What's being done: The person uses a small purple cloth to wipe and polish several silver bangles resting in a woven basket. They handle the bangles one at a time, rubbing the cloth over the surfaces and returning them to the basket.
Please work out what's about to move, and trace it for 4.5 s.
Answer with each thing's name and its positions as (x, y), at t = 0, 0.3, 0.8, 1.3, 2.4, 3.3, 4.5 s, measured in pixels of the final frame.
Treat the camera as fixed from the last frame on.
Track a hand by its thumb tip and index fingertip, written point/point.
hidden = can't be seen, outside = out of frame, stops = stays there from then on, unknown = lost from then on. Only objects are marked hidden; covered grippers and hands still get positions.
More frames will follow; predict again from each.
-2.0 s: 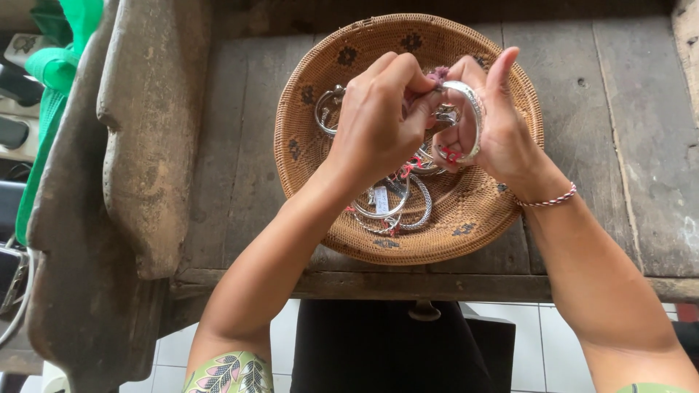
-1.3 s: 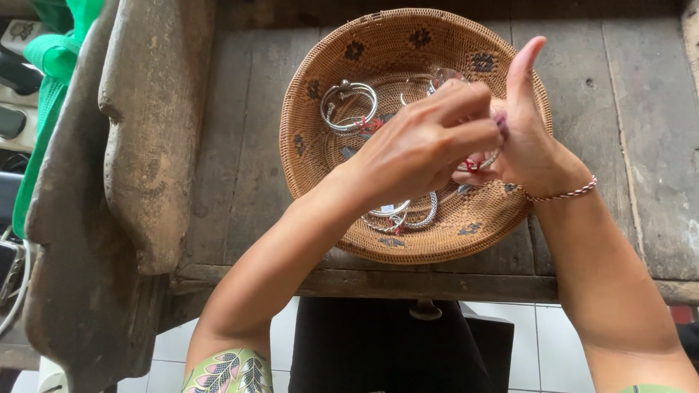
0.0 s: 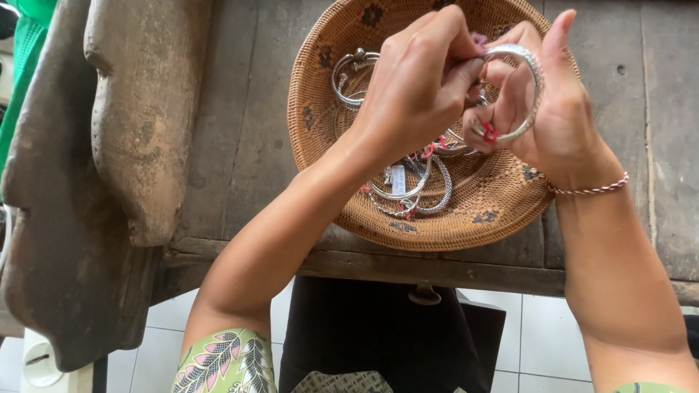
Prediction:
small purple cloth: (477, 44) (523, 72) (542, 117) (507, 60) (533, 105) (481, 51) hidden
wide textured silver bangle: (509, 93) (502, 120) (522, 75) (500, 112) (518, 66) (522, 38) (500, 82)
left hand: (470, 66)/(460, 66) (491, 91)/(499, 93) (518, 113)/(523, 121) (499, 54)/(490, 55) (502, 113)/(508, 112) (478, 85)/(466, 69) (483, 55)/(476, 58)
right hand: (568, 16)/(493, 56) (567, 26)/(516, 134) (527, 27)/(490, 62) (468, 125)/(480, 113) (539, 12)/(521, 72) outside/(545, 27) (510, 37)/(498, 66)

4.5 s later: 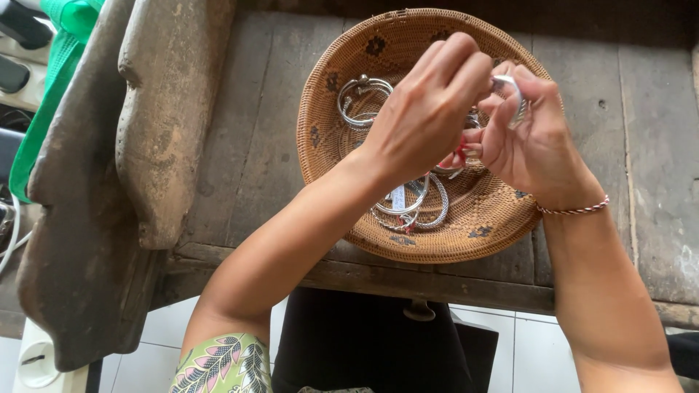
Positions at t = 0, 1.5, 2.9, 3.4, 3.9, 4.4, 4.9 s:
small purple cloth: hidden (468, 85) (466, 60) (514, 76) (466, 79) (483, 70) (473, 66)
wide textured silver bangle: (500, 109) (480, 103) (464, 105) (488, 113) (458, 119) (470, 109) (467, 113)
left hand: (487, 86)/(480, 88) (457, 97)/(450, 93) (465, 54)/(458, 65) (500, 85)/(498, 90) (466, 67)/(461, 74) (473, 64)/(476, 71) (475, 67)/(477, 72)
right hand: (509, 72)/(498, 95) (502, 88)/(478, 76) (443, 165)/(491, 60) (472, 131)/(502, 73) (447, 169)/(474, 85) (462, 144)/(485, 63) (458, 151)/(471, 72)

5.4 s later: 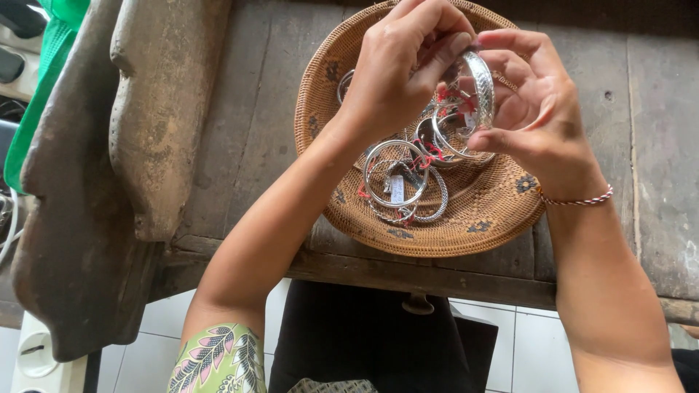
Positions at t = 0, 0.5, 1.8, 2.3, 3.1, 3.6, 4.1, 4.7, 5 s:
small purple cloth: (470, 48) (492, 52) hidden hidden (453, 82) (463, 77) (472, 71) stops
wide textured silver bangle: (472, 94) (484, 95) (470, 103) (463, 121) (474, 134) stops
double-band silver bangle: (347, 90) (347, 90) (380, 98) (434, 32) (520, 75) (500, 96) (499, 97) (497, 100) (493, 102)
left hand: (466, 40)/(468, 43) (482, 49)/(483, 55) (339, 109)/(350, 115) (399, 79)/(402, 58) (470, 98)/(478, 87) (501, 71)/(476, 75) (466, 81)/(463, 72) (460, 83)/(458, 77) (453, 100)/(442, 93)
right hand: (474, 146)/(486, 40) (465, 131)/(488, 36) (430, 140)/(456, 63) (430, 151)/(443, 75) (553, 42)/(485, 42) (528, 55)/(463, 67) (522, 59)/(465, 73) (522, 61)/(467, 78) (501, 80)/(476, 81)

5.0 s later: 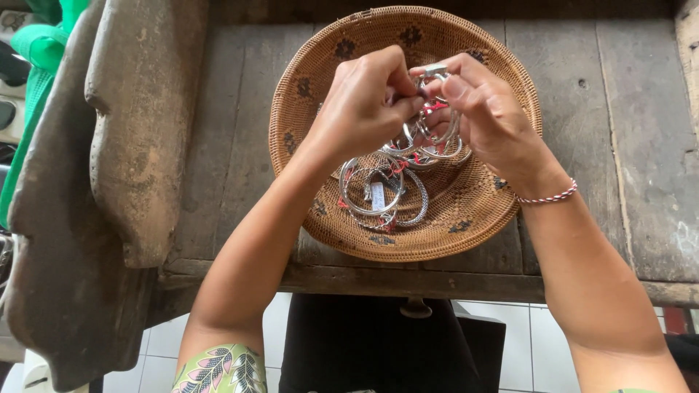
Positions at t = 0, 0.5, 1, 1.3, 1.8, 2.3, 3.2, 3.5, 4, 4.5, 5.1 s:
small purple cloth: (422, 79) (418, 84) (416, 66) (420, 64) (433, 74) (441, 83) (434, 86) (428, 80) (430, 72) (424, 75) (433, 64)
double-band silver bangle: (437, 105) (442, 106) (452, 86) (450, 95) (453, 100) (449, 106) (444, 113) (442, 111) (449, 102) stops
left hand: (413, 104)/(401, 99) (411, 84)/(414, 86) (427, 65)/(424, 64) (434, 64)/(434, 52) (442, 90)/(452, 54) (452, 90)/(446, 76) (446, 88)/(426, 90) (442, 94)/(444, 78) (441, 89)/(419, 79) (435, 88)/(408, 88) (440, 81)/(449, 57)
right hand: (444, 83)/(428, 85) (455, 64)/(425, 94) (468, 59)/(435, 71) (464, 69)/(420, 77) (463, 66)/(427, 83) (468, 64)/(422, 91) (451, 68)/(416, 107) (453, 87)/(417, 107) (460, 71)/(443, 85) (459, 74)/(447, 85) (457, 67)/(436, 82)

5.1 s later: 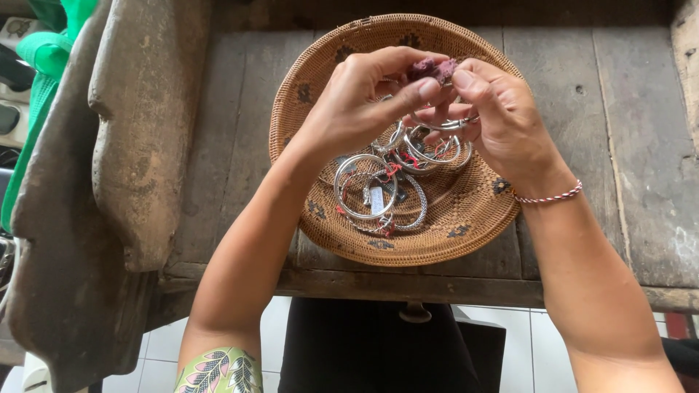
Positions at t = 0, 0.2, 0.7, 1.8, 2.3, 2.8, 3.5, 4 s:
small purple cloth: (431, 70) (425, 76) (421, 74) (432, 90) (438, 90) (426, 60) (425, 70) (420, 66)
double-band silver bangle: (448, 107) (446, 108) (447, 106) (452, 121) (453, 124) (453, 116) (455, 102) (448, 92)
left hand: (438, 86)/(446, 63) (436, 95)/(426, 84) (440, 91)/(439, 70) (439, 98)/(424, 96) (438, 96)/(437, 96) (434, 66)/(433, 75) (434, 94)/(421, 91) (435, 84)/(418, 80)
right hand: (455, 72)/(434, 87) (454, 79)/(431, 94) (454, 75)/(433, 91) (454, 81)/(445, 106) (455, 80)/(442, 108) (461, 81)/(451, 106) (459, 79)/(454, 93) (454, 82)/(445, 88)

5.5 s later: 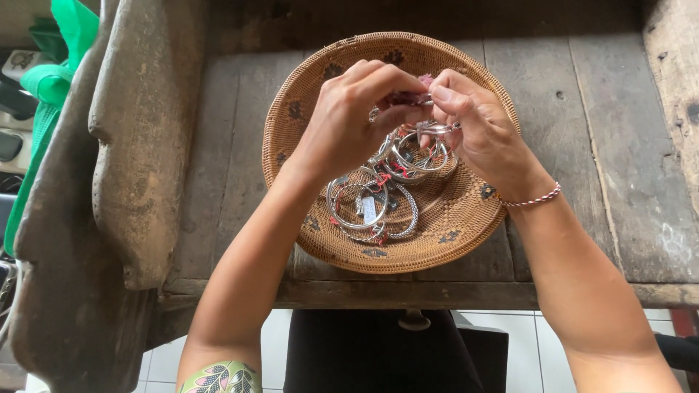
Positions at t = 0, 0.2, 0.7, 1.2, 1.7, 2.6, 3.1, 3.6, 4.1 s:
small purple cloth: (419, 87) (420, 80) (417, 93) (407, 79) (424, 85) (425, 94) (426, 89) (420, 83) (427, 108)
left hand: (424, 108)/(419, 94) (426, 101)/(412, 101) (428, 105)/(405, 108) (415, 91)/(406, 93) (415, 88)/(416, 91) (423, 98)/(419, 90) (425, 110)/(414, 101) (421, 88)/(413, 96) (427, 109)/(422, 105)
right hand: (433, 90)/(427, 108) (436, 82)/(432, 102) (435, 83)/(429, 110) (442, 82)/(429, 91) (440, 82)/(397, 76) (446, 91)/(412, 92) (442, 93)/(416, 83) (446, 83)/(414, 101) (440, 90)/(426, 109)

